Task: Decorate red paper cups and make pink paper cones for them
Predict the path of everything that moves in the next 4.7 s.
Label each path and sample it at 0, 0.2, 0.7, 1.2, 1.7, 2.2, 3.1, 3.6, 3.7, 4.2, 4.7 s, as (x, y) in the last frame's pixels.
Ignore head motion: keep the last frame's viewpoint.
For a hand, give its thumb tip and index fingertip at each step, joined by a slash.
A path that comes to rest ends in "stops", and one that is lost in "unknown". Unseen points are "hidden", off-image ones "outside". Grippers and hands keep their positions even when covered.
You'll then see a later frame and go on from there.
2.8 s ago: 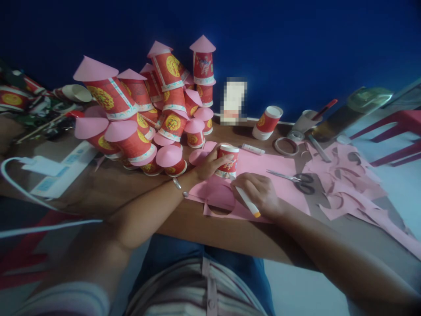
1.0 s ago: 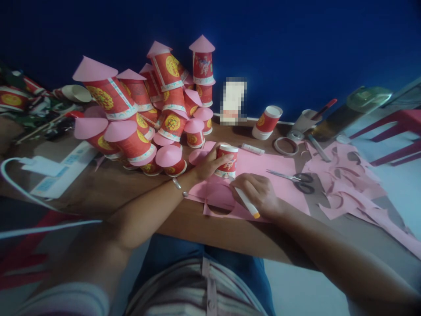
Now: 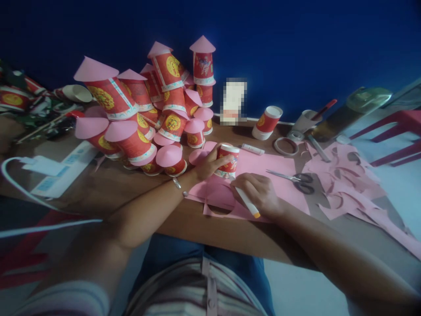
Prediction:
red paper cup: (228, 162) (228, 162) (228, 161) (228, 162) (227, 161) (227, 161) (223, 156) (227, 157) (228, 158) (229, 153) (230, 153)
white marker with orange end: (247, 201) (246, 201) (246, 198) (245, 200) (246, 204) (247, 204) (245, 172) (248, 165) (250, 165) stops
left hand: (233, 157)/(231, 150) (234, 157)/(231, 151) (234, 158)/(230, 152) (234, 157)/(230, 151) (233, 157)/(228, 150) (228, 153)/(230, 145) (227, 149)/(226, 146) unknown
right hand: (235, 187)/(231, 187) (234, 186)/(231, 187) (234, 184)/(233, 185) (233, 185)/(232, 187) (233, 189)/(231, 191) (234, 189)/(231, 190) (230, 180)/(235, 161) (229, 176)/(241, 153) (230, 176)/(243, 153) (231, 171)/(243, 149) (234, 171)/(242, 151)

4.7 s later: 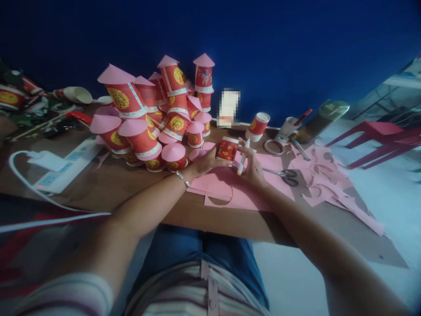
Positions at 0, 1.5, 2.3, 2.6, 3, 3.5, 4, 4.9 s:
left hand: (232, 163)/(233, 144) (226, 152)/(230, 147) (231, 157)/(228, 143) (225, 152)/(227, 144) (233, 161)/(231, 145) (232, 159)/(234, 148) (230, 160)/(234, 149) (227, 145)/(236, 147)

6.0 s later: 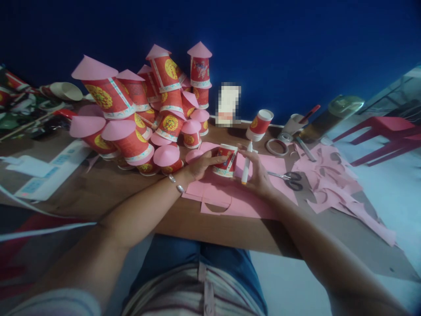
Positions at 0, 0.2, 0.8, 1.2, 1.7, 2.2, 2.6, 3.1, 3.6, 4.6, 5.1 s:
red paper cup: (226, 161) (227, 161) (227, 160) (227, 159) (225, 155) (225, 155) (226, 155) (228, 157) (231, 159) (225, 152) (224, 151)
white marker with orange end: (247, 163) (248, 162) (247, 162) (248, 161) (252, 161) (254, 171) (249, 168) (249, 166) (248, 165) (255, 168) (254, 170)
left hand: (228, 157)/(231, 154) (227, 156)/(231, 153) (231, 166)/(232, 151) (229, 165)/(232, 153) (232, 163)/(228, 151) (229, 162)/(229, 150) (233, 165)/(230, 149) (230, 167)/(234, 151) (234, 173)/(230, 151) (234, 167)/(223, 146) (234, 165)/(222, 146)
right hand: (230, 179)/(239, 152) (232, 177)/(240, 152) (231, 177)/(240, 150) (231, 176)/(240, 151) (236, 171)/(244, 148) (243, 168)/(239, 154) (233, 171)/(237, 151) (236, 166)/(238, 149) (232, 168)/(239, 148) (243, 163)/(241, 150) (242, 164)/(240, 152)

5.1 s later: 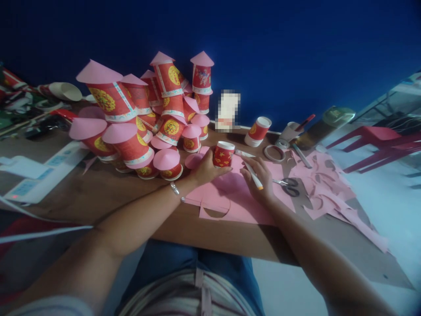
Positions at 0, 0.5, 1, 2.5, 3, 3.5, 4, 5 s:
white marker with orange end: (253, 176) (254, 175) (254, 175) (248, 173) (260, 181) (257, 191) (254, 193) (253, 193)
left hand: (233, 170)/(222, 151) (232, 168)/(221, 150) (230, 166)/(227, 155) (226, 159)/(227, 155) stops
right hand: (241, 170)/(240, 157) (242, 169)/(240, 157) (243, 168)/(239, 162) (239, 170)/(236, 158) (249, 171)/(244, 164) (240, 179)/(237, 175) (237, 181)/(238, 181) (237, 181)/(237, 181)

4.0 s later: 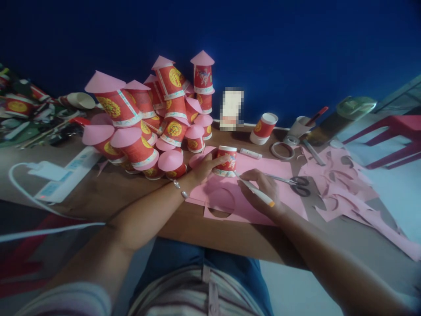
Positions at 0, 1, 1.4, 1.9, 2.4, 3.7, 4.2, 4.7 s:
red paper cup: (226, 162) (227, 161) (227, 162) (226, 162) (228, 163) (230, 180) stops
white marker with orange end: (259, 193) (258, 193) (258, 195) (259, 194) (256, 197) (260, 164) (259, 162) (252, 165)
left hand: (230, 156)/(230, 153) (231, 156)/(232, 154) (230, 157)/(230, 154) (230, 157)/(232, 154) (234, 160)/(233, 155) (222, 149)/(231, 156) (227, 161)/(232, 157) (226, 157)/(231, 154)
right hand: (240, 181)/(241, 181) (240, 181)/(241, 181) (239, 183)/(240, 184) (243, 181)/(241, 177) (239, 183)/(238, 183) (249, 165)/(250, 153) (247, 167)/(250, 150) (249, 165)/(247, 159)

